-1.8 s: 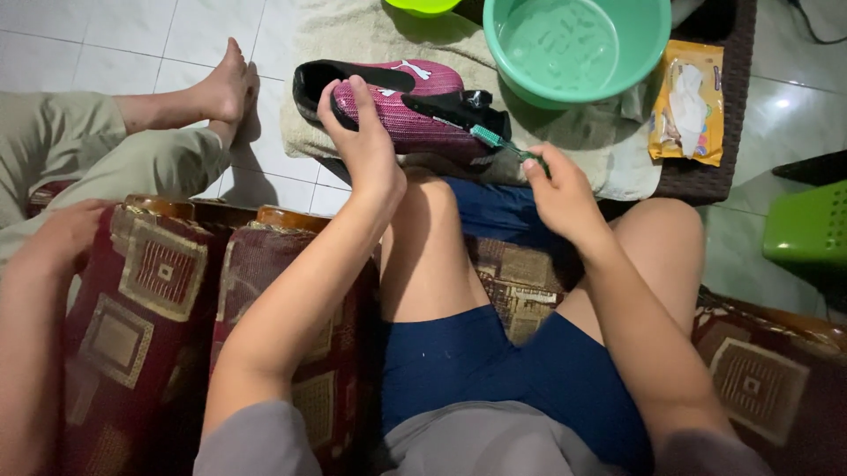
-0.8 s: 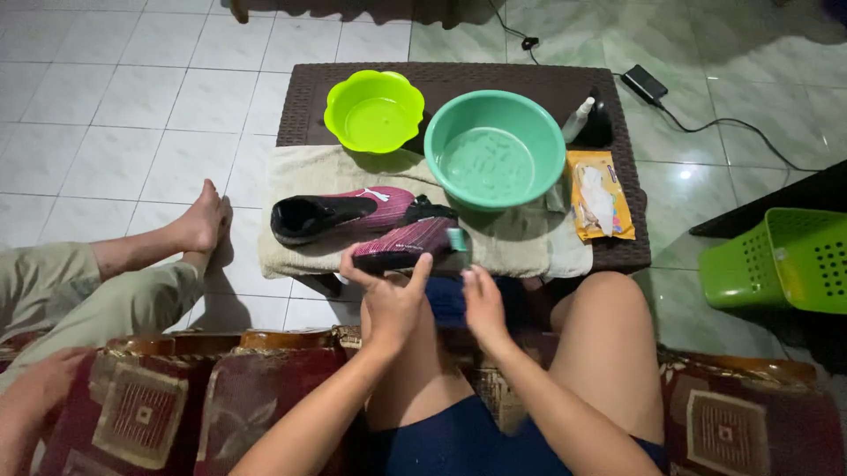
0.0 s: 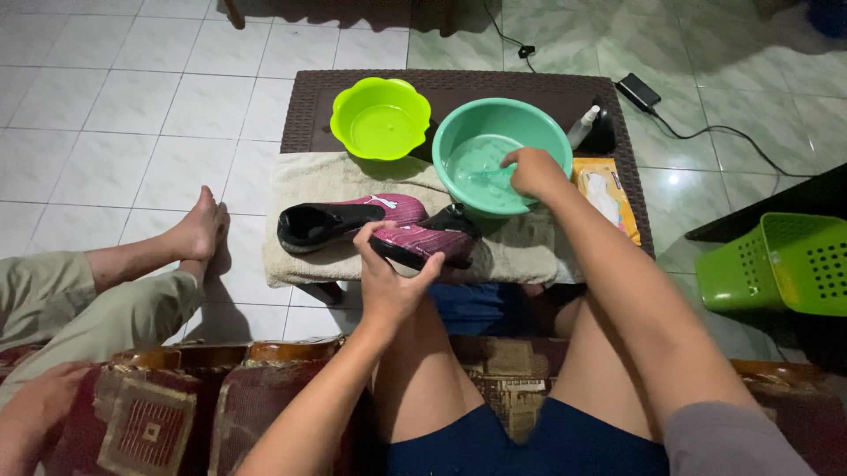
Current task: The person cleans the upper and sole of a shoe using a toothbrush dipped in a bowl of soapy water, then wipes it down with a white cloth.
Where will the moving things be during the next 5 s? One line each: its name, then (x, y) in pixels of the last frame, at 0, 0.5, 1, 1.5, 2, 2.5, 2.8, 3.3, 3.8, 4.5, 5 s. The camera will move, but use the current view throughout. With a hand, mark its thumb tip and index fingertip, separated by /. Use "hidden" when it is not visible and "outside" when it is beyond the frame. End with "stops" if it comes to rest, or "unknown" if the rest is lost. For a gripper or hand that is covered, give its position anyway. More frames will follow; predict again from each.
pink and black soccer shoe: (423, 242) (414, 237) (403, 234) (420, 243) (438, 246) (446, 253) (448, 252) (448, 265) (455, 276) (462, 279) (474, 268)
green toothbrush: (504, 171) (518, 187) (476, 251) (452, 254) (475, 253) (472, 255) (487, 259) (467, 243) (467, 247) (496, 261) (482, 282)
left hand: (441, 259)/(379, 226) (430, 242)/(365, 223) (402, 229)/(340, 225) (435, 255)/(373, 225) (459, 272)/(397, 220) (463, 284)/(407, 207) (450, 284)/(411, 200) (448, 299)/(424, 210) (449, 300)/(444, 218) (454, 309)/(468, 232) (456, 303)/(457, 225)
right hand: (519, 177)/(502, 169) (530, 192)/(529, 196) (482, 263)/(472, 273) (462, 260)/(455, 274) (485, 259)/(474, 279) (478, 246)/(482, 275) (493, 250)/(498, 282) (462, 235)/(483, 247) (458, 244)/(491, 242) (497, 248)/(504, 273) (477, 276)/(500, 284)

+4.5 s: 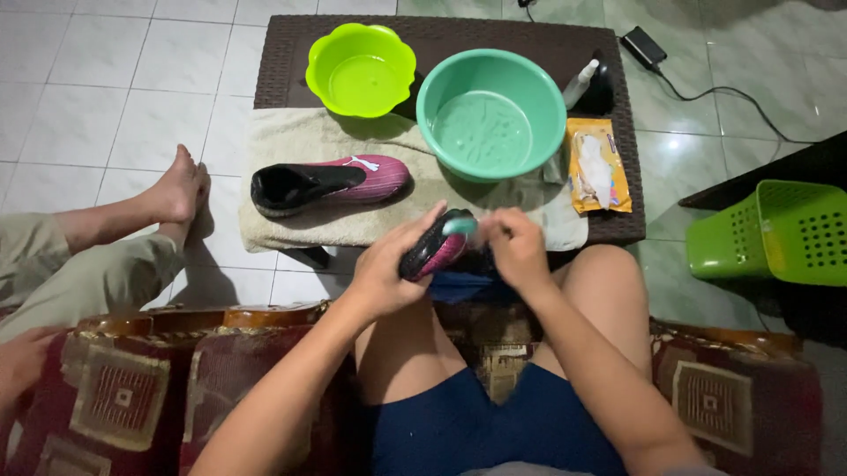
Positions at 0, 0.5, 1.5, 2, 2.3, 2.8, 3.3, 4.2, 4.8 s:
pink and black soccer shoe: (441, 247) (452, 236) (402, 200) (402, 199) (404, 196) (417, 200) (410, 210) (436, 212) (419, 205)
green toothbrush: (479, 227) (461, 251) (447, 230) (440, 231) (456, 226) (471, 215) (490, 141) (508, 138) (509, 144)
left hand: (432, 278)/(447, 198) (434, 272)/(434, 189) (354, 198)/(347, 211) (350, 199)/(345, 215) (353, 196)/(346, 212) (378, 201)/(364, 204) (377, 219)/(349, 201) (442, 247)/(388, 179) (412, 231)/(374, 162)
right hand: (480, 214)/(487, 241) (454, 245)/(480, 252) (457, 234)/(449, 249) (450, 235)/(439, 248) (464, 232)/(453, 247) (477, 225)/(468, 231) (486, 146)/(485, 142) (515, 145)/(501, 135) (510, 144)/(518, 146)

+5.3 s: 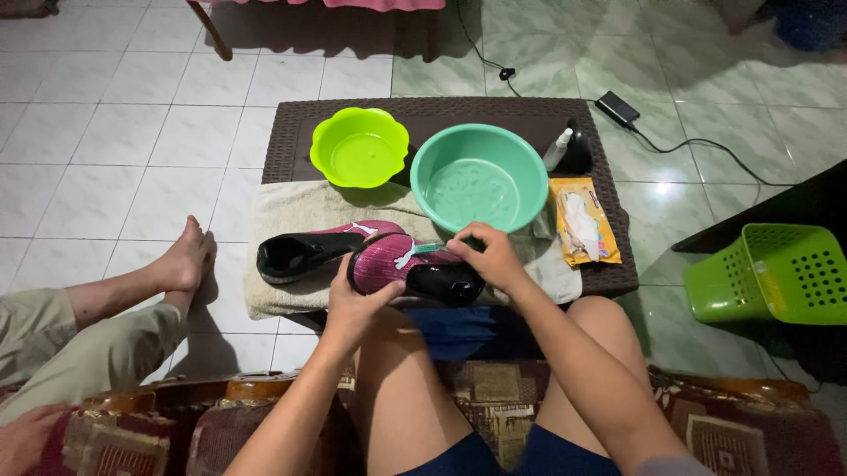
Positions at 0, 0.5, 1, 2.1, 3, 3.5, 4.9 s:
pink and black soccer shoe: (413, 268) (411, 269) (410, 281) (413, 292) (424, 295) (405, 290) (414, 292)
green toothbrush: (447, 246) (447, 253) (467, 267) (453, 282) (491, 288) (417, 278) (427, 289)
left hand: (408, 286)/(377, 254) (402, 280)/(376, 242) (386, 297)/(377, 255) (401, 306)/(398, 266) (418, 305)/(406, 268) (411, 307)/(405, 269) (424, 308)/(411, 275)
right hand: (449, 242)/(454, 245) (449, 244)/(451, 252) (468, 260)/(467, 266) (455, 279)/(456, 282) (486, 283)/(488, 294) (415, 274)/(436, 283) (428, 286)/(440, 295)

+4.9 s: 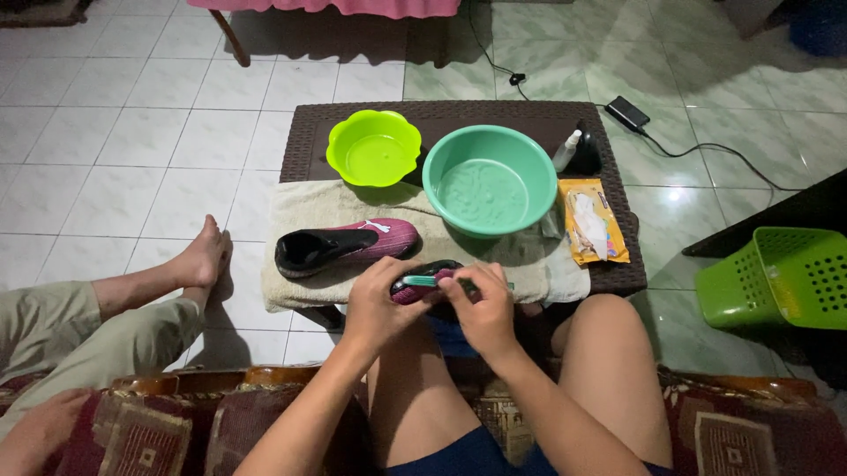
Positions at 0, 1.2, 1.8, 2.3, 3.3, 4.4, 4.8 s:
green toothbrush: (441, 280) (474, 280) (473, 275) (482, 269) (471, 289) (479, 268) (466, 278)
left hand: (437, 299)/(425, 266) (436, 294)/(414, 261) (439, 289)/(411, 265) (449, 298)/(426, 277) (445, 297)/(421, 273) (448, 294)/(423, 272) (432, 281)/(410, 248)
right hand: (442, 278)/(452, 287) (480, 279)/(470, 294) (482, 274)/(471, 284) (487, 271)/(480, 276) (475, 286)/(472, 291) (485, 268)/(480, 273) (476, 277)/(467, 282)

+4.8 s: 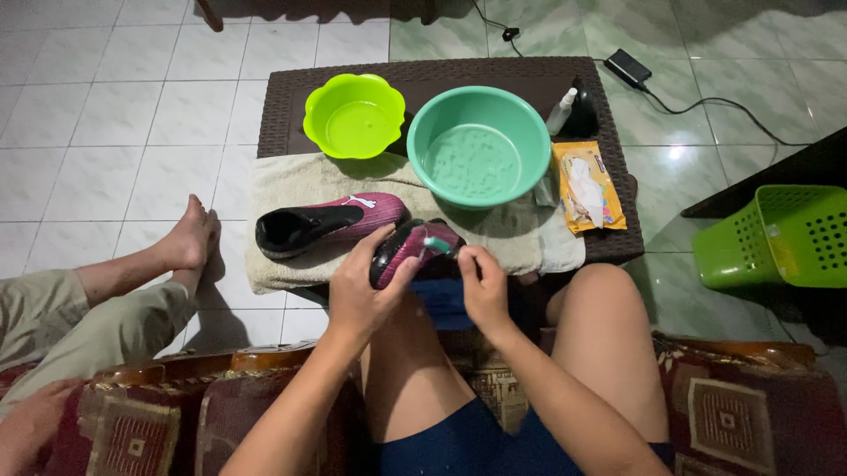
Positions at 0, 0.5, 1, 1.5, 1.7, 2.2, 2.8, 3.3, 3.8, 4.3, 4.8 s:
pink and black soccer shoe: (414, 251) (414, 249) (415, 255) (400, 251) (400, 252) (398, 249) (397, 246) (399, 248) (400, 256) (400, 257) (415, 267)
green toothbrush: (455, 253) (449, 258) (468, 242) (447, 249) (467, 247) (467, 248) (469, 249) (465, 251) (457, 252) (440, 253) (453, 257)
left hand: (416, 260)/(392, 225) (409, 257)/(393, 228) (421, 268)/(401, 232) (395, 272)/(388, 229) (392, 272)/(387, 231) (391, 267)/(382, 227) (386, 259)/(371, 223) (389, 260)/(373, 226) (390, 273)/(383, 236) (399, 281)/(392, 242) (419, 287)/(407, 249)
right hand: (465, 252)/(456, 256) (454, 255)/(451, 257) (473, 242)/(469, 246) (458, 251)/(449, 264) (476, 253)/(468, 266) (477, 254)/(469, 263) (479, 251)/(472, 263) (472, 256)/(465, 272) (467, 257)/(460, 273) (453, 261)/(446, 278) (463, 262)/(457, 283)

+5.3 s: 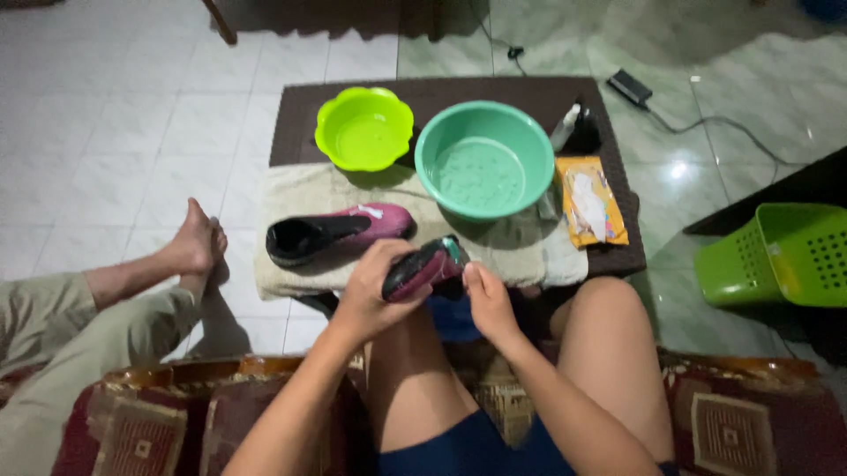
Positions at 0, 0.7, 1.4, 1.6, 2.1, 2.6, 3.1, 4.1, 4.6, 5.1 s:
pink and black soccer shoe: (423, 268) (435, 271) (428, 271) (431, 273) (429, 273) (432, 272) (419, 261) (396, 240) (401, 239) (384, 243)
green toothbrush: (462, 263) (451, 295) (464, 275) (439, 300) (468, 271) (470, 265) (464, 262) (463, 252) (454, 242) (428, 262)
left hand: (432, 289)/(419, 252) (434, 296)/(428, 258) (427, 295)/(419, 248) (429, 296)/(415, 249) (433, 296)/(412, 254) (439, 293)/(419, 256) (406, 257)/(385, 247) (394, 251)/(339, 236) (402, 258)/(347, 239) (393, 246)/(316, 255)
right hand: (471, 266)/(468, 290) (457, 275)/(470, 314) (467, 263)/(475, 300) (439, 288)/(462, 311) (469, 256)/(481, 287) (473, 256)/(478, 284) (465, 256)/(477, 281) (466, 255)/(454, 275) (462, 244)/(451, 270) (437, 265)/(429, 287)

